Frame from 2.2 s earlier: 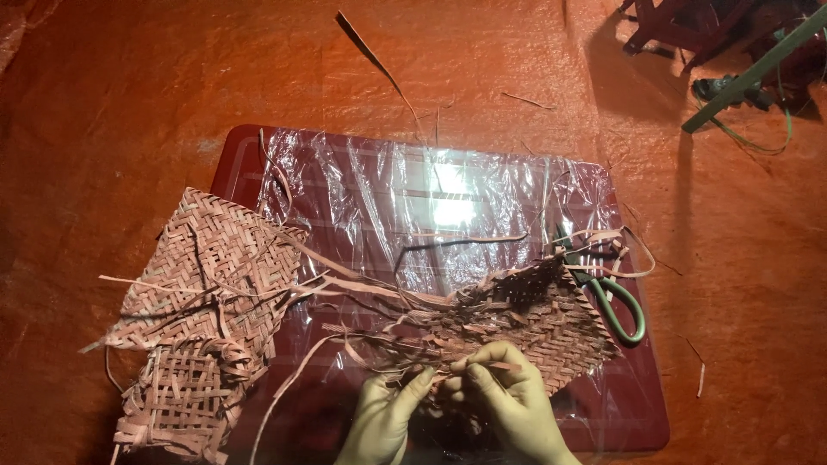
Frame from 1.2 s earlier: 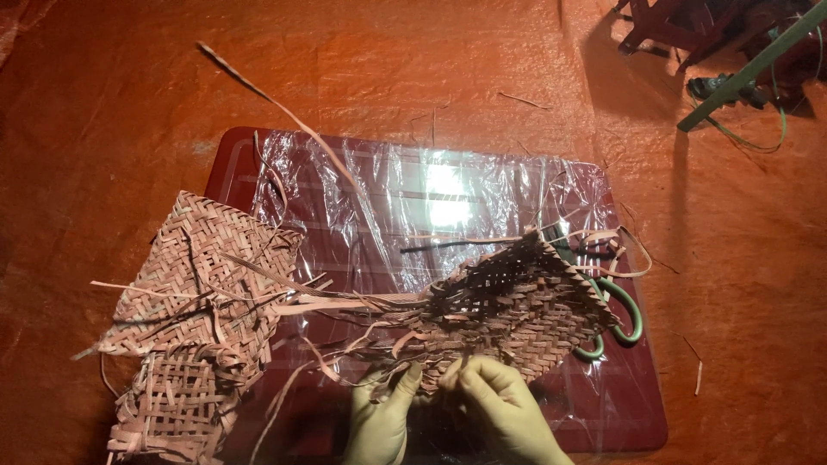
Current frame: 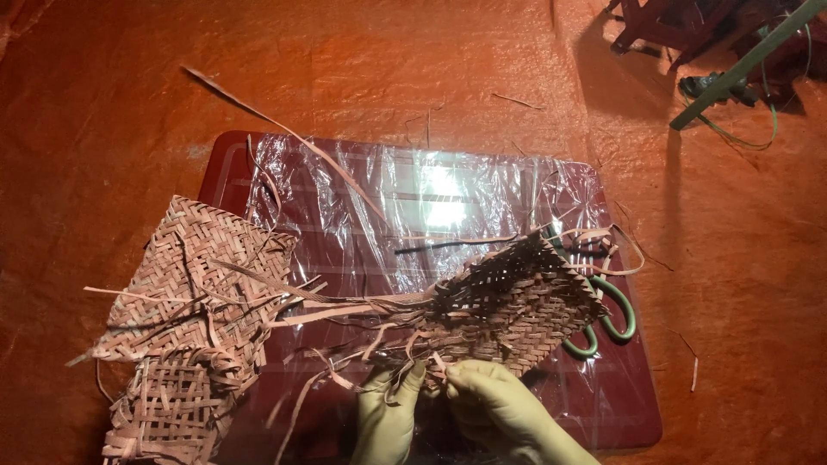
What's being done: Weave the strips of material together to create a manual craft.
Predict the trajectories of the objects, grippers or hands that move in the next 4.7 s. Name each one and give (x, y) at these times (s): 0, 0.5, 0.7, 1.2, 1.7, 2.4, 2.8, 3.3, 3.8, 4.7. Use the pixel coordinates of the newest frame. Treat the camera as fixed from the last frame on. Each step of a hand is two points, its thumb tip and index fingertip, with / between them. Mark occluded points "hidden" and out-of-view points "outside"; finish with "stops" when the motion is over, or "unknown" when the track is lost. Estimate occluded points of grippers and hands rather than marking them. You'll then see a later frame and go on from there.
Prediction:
pink woven mat with loose strip ends: (498, 314) (500, 314) (499, 314) (503, 339) (488, 353) (489, 363) (489, 361) (488, 359) (489, 359) (485, 370)
left hand: (422, 364)/(423, 367) (423, 366)/(426, 365) (422, 367)/(424, 367) (421, 364)/(419, 362) (420, 365)/(417, 376) (417, 362)/(414, 375) (417, 362)/(422, 371) (400, 366)/(401, 362) (416, 367)/(415, 355) (393, 355)/(393, 355)
right hand: (448, 371)/(463, 395) (444, 366)/(454, 392) (445, 365)/(455, 392) (469, 339)/(468, 352) (463, 329)/(464, 341) (441, 315)/(440, 314) (454, 313)/(450, 316) (448, 314)/(445, 319) (439, 317)/(437, 325) (421, 355)/(415, 343)

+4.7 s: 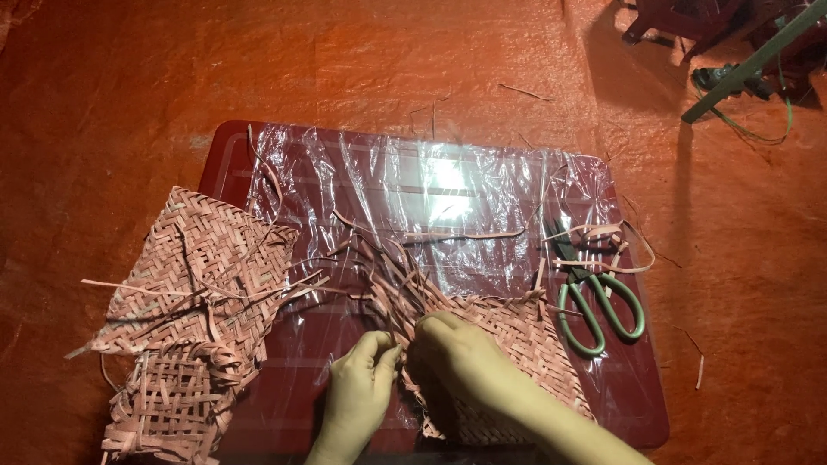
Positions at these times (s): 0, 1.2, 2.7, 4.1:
left hand: (397, 350)/(398, 351) (404, 334)/(392, 316) (406, 344)/(401, 332) (395, 347)/(397, 346)
right hand: (426, 350)/(420, 338) (421, 333)/(421, 334) stops

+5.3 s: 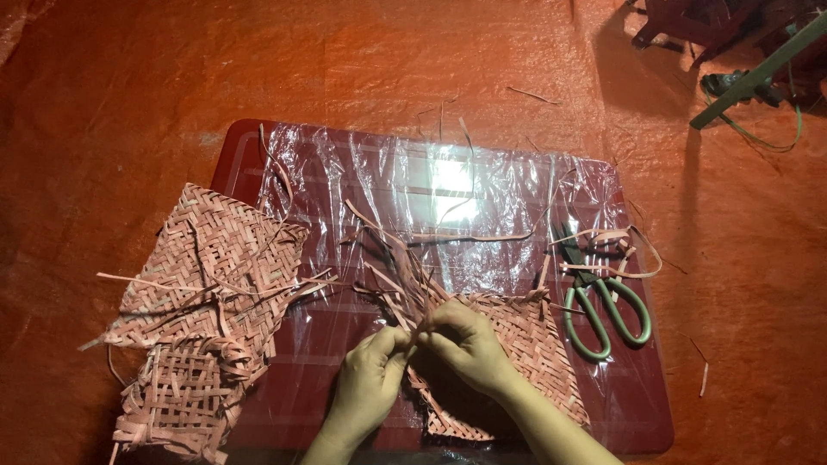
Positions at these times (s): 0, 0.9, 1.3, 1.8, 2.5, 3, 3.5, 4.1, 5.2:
left hand: (410, 347)/(409, 351) (408, 343)/(411, 341) (413, 339)/(419, 332) (399, 342)/(401, 330) (415, 347)/(413, 353) (415, 348)/(412, 335) stops
right hand: (429, 334)/(424, 335) (434, 338)/(427, 345) (421, 349)/(423, 348) (431, 335)/(423, 320) (436, 327)/(432, 321) (435, 332)/(430, 314) (436, 327)/(440, 321) (435, 330)/(429, 305) (419, 331)/(419, 329)

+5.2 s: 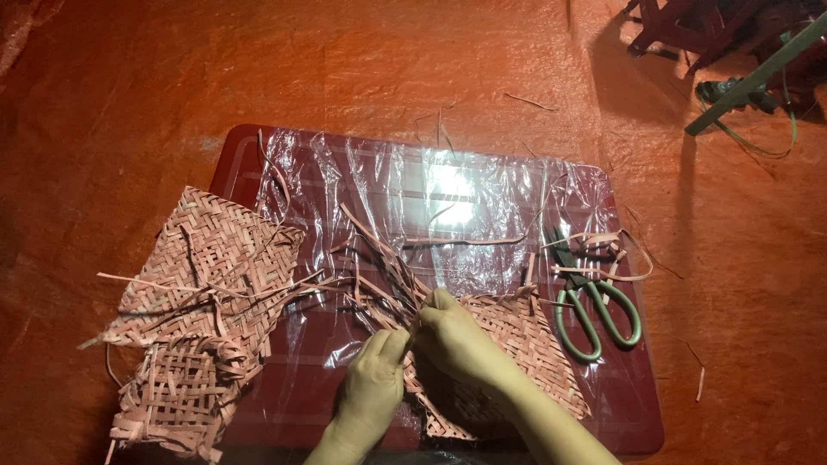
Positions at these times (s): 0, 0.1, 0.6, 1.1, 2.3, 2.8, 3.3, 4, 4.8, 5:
left hand: (394, 358)/(408, 342) (396, 357)/(409, 347) (394, 359)/(416, 352) (401, 353)/(409, 340) (419, 352)/(401, 323) (419, 347)/(390, 302) (423, 348)/(424, 340) (410, 341)/(414, 337) (413, 343)/(413, 332) (405, 345)/(410, 343)
right hand: (417, 335)/(417, 333) (415, 337)/(410, 332) (413, 340)/(412, 324) (420, 339)/(426, 340) (427, 319)/(431, 324) (431, 314)/(434, 321) (429, 319)/(433, 323) (437, 335)/(432, 331) (436, 328)/(427, 323) (437, 333)/(432, 315)

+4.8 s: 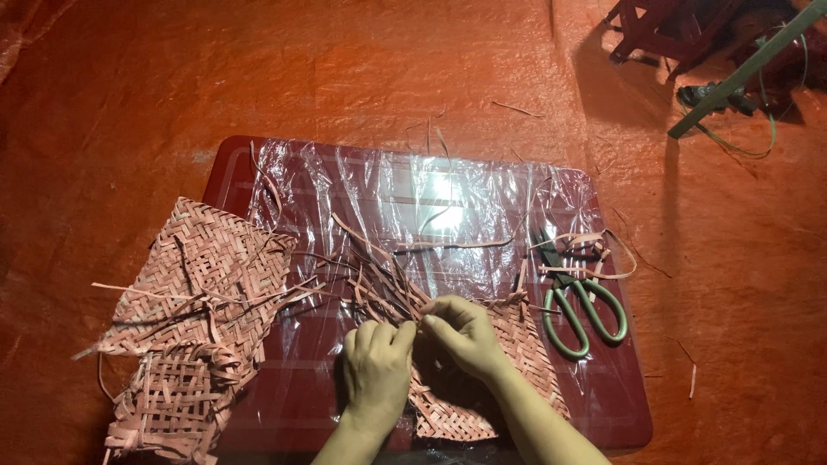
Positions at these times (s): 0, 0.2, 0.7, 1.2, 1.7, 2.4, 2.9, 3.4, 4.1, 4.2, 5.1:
left hand: (407, 338)/(407, 327) (400, 340)/(405, 337) (397, 343)/(403, 335) (398, 335)/(407, 342) (404, 343)/(402, 334) (423, 350)/(406, 324) (414, 343)/(412, 338) (400, 352)/(403, 334) (408, 355)/(413, 352) (413, 349)/(415, 351) (406, 342)/(414, 338)
right hand: (429, 321)/(421, 317) (431, 326)/(426, 309) (410, 332)/(402, 319) (408, 333)/(402, 316) (427, 336)/(425, 335) (434, 334)/(411, 334) (426, 331)/(414, 333) (420, 322)/(431, 297) (425, 316)/(434, 296) (426, 313)/(433, 299) (434, 316)/(423, 314)

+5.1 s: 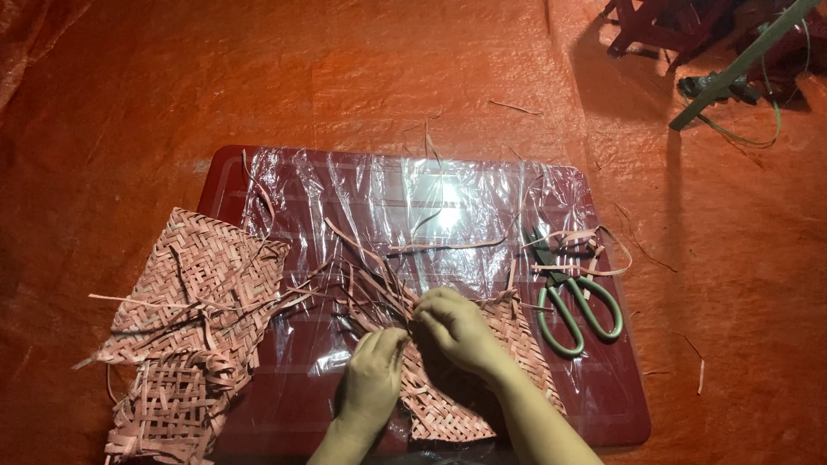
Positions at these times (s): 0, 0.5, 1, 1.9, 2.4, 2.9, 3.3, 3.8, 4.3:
left hand: (399, 346)/(407, 342) (407, 345)/(413, 336) (405, 339)/(409, 330) (408, 336)/(412, 331) (401, 341)/(385, 368) (425, 322)/(409, 346) (413, 326)/(418, 338) (411, 328)/(405, 352) (420, 330)/(410, 356)
right hand: (425, 320)/(415, 317) (429, 325)/(405, 309) (436, 328)/(420, 323) (426, 323)/(434, 326) (430, 317)/(437, 320) (433, 314)/(441, 315) (438, 325)/(449, 329) (434, 354)/(431, 348) (444, 365)/(444, 358)

